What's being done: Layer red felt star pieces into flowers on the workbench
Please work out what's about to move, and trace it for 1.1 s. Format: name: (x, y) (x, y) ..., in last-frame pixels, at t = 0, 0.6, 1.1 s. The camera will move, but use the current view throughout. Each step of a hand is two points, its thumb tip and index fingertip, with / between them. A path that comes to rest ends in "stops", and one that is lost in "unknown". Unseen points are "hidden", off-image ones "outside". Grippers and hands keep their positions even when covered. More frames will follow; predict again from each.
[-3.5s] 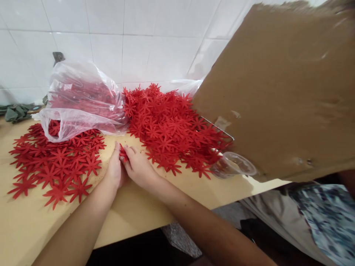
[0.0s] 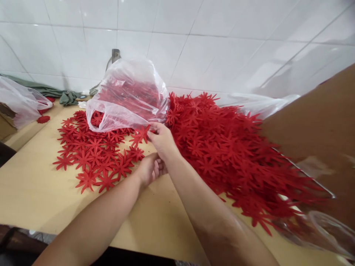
bunch of red felt stars: (159, 166) (148, 157) hidden
left hand: (163, 154)/(169, 155) (143, 141)/(158, 142) (152, 145)/(162, 140)
right hand: (148, 133)/(147, 125) (148, 151)/(142, 149) (157, 145)/(151, 137)

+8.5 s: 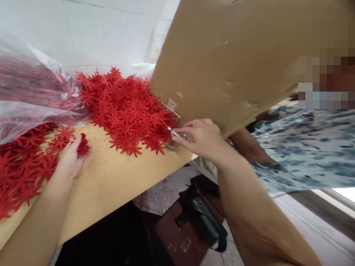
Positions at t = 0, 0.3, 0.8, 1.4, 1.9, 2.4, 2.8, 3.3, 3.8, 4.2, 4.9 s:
bunch of red felt stars: (83, 146) (87, 148) (88, 144) (87, 145) (90, 149) stops
red felt star piece: hidden hidden hidden hidden (89, 136) (97, 128) (99, 130) (98, 132) (96, 131) (101, 127) (132, 104)
left hand: (81, 137)/(86, 137) (81, 139)/(88, 140) (85, 141)/(86, 137) (79, 141)/(82, 139) (89, 141)/(92, 139) (88, 144)/(90, 140) (88, 142)/(88, 142) stops
right hand: (172, 137)/(175, 136) (94, 143)/(96, 135) (89, 139)/(87, 135) (84, 145)/(84, 140) (88, 136)/(88, 143) (93, 125)/(99, 136) (93, 129)/(98, 131) (94, 124)/(101, 135) (90, 129)/(95, 133) (97, 123)/(103, 129) (131, 102)/(132, 98)

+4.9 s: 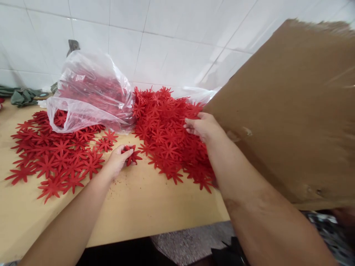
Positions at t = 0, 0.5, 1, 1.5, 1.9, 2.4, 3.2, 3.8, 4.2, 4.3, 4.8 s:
red felt star piece: hidden hidden hidden hidden (139, 142) (147, 138) (144, 135) (141, 138) (155, 130) (154, 132) (157, 130)
left hand: (134, 150)/(132, 149) (126, 144)/(132, 145) (133, 148)/(135, 146) (134, 150)/(134, 146) (134, 150)/(131, 148) (133, 151)/(132, 147) (141, 148)/(134, 147) (136, 149)/(133, 147) (135, 149)/(131, 148) (135, 150)/(132, 148) (137, 151)/(132, 149)
right hand: (185, 121)/(189, 117) (135, 145)/(138, 134) (137, 142)/(135, 146) (140, 140)/(141, 147) (138, 141)/(137, 139) (145, 136)/(143, 144) (143, 137)/(139, 142) (140, 139)/(138, 140) (154, 132)/(155, 141) (154, 133)/(156, 140) (156, 131)/(156, 138)

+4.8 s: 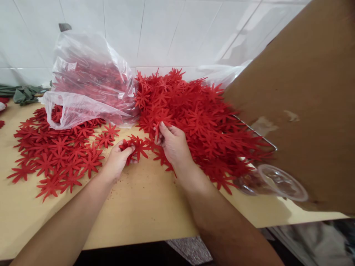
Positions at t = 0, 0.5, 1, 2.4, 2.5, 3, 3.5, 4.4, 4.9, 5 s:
bunch of red felt stars: (135, 148) (134, 148) (135, 148) (132, 147) (130, 147) (128, 145) (126, 147) (129, 147) (131, 152) (131, 152)
red felt star piece: (161, 121) (170, 120) hidden hidden hidden hidden hidden hidden hidden hidden
left hand: (138, 147)/(133, 145) (138, 147)/(133, 145) (138, 147)/(132, 145) (136, 144)/(131, 146) (135, 143)/(130, 144) (138, 143)/(134, 143) (134, 144)/(131, 145) (134, 145)/(130, 144) (145, 149)/(141, 146) (142, 148)/(138, 150)
right hand: (159, 123)/(160, 131) (163, 121)/(165, 124) unknown

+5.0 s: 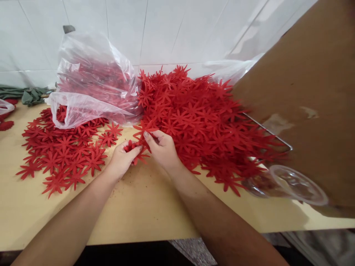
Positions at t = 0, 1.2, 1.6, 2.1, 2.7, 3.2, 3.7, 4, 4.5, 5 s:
bunch of red felt stars: (133, 151) (131, 149) (130, 148) (125, 145) (132, 149) (135, 145) (140, 142) (133, 141) (132, 143) (130, 143)
red felt star piece: (145, 134) (145, 138) (142, 139) (135, 145) hidden hidden hidden hidden hidden hidden
red felt star piece: hidden hidden hidden hidden hidden hidden hidden (150, 136) (153, 129) (148, 132)
left hand: (145, 146)/(140, 149) (141, 145)/(135, 146) (140, 144)/(134, 146) (135, 141)/(129, 142) (125, 134)/(136, 139) (124, 134)/(137, 134) (141, 145)/(141, 142) (136, 141)/(136, 139) (134, 142)/(132, 141) (141, 143)/(136, 138)
right hand: (143, 133)/(142, 137) (148, 128)/(150, 139) (141, 136)/(142, 140) (130, 144)/(131, 148) (195, 106)/(217, 92) (131, 149)/(132, 141) (140, 138)/(141, 138) (144, 137)/(146, 137) (148, 129)/(153, 135) (147, 128)/(144, 144)

